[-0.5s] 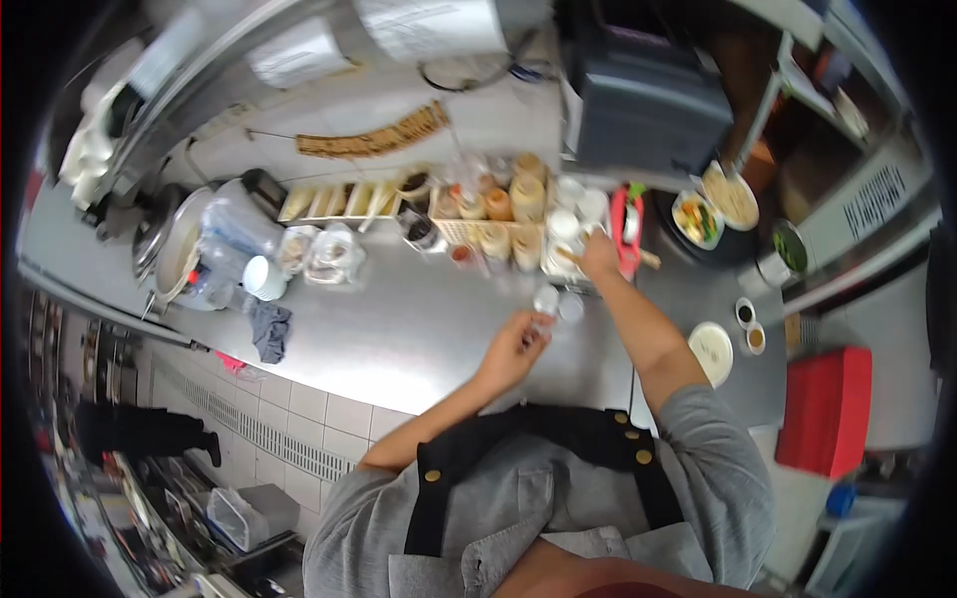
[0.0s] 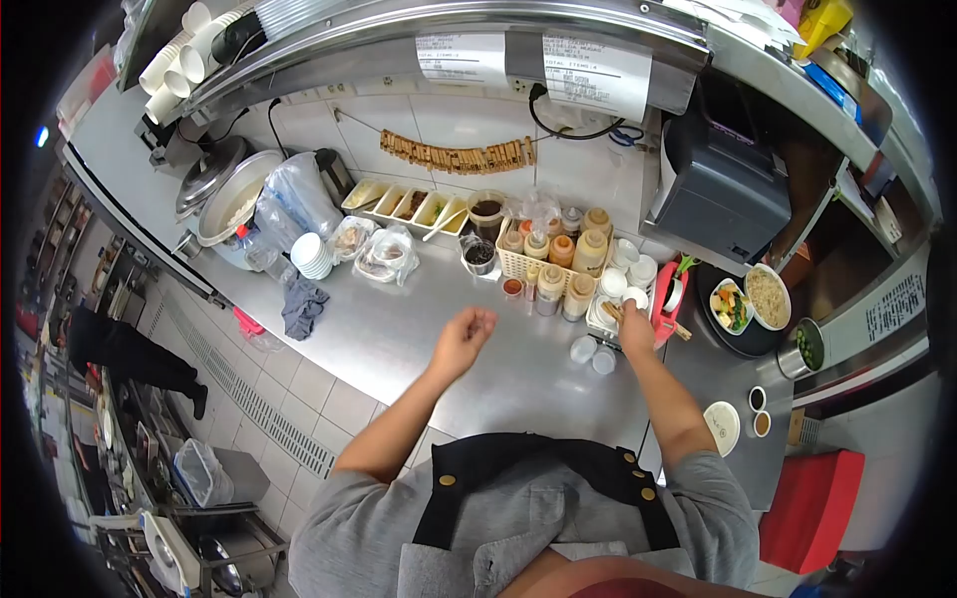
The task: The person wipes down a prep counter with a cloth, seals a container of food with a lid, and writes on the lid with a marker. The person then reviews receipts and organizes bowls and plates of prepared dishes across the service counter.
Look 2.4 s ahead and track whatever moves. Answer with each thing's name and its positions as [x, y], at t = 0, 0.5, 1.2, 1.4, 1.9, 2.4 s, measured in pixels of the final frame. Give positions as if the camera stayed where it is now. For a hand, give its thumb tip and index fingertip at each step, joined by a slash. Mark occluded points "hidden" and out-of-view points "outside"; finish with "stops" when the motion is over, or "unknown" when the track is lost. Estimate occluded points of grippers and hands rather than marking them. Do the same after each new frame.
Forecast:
left hand: [492, 325]/[493, 318] [498, 285]/[501, 273] [534, 394]/[544, 388] [550, 401]/[560, 395] [551, 413]/[556, 405] [579, 431]/[581, 426]
right hand: [625, 319]/[630, 311] [557, 339]/[571, 324] [770, 542]/[773, 540] [730, 474]/[734, 475] [670, 485]/[680, 478] [722, 443]/[731, 437]

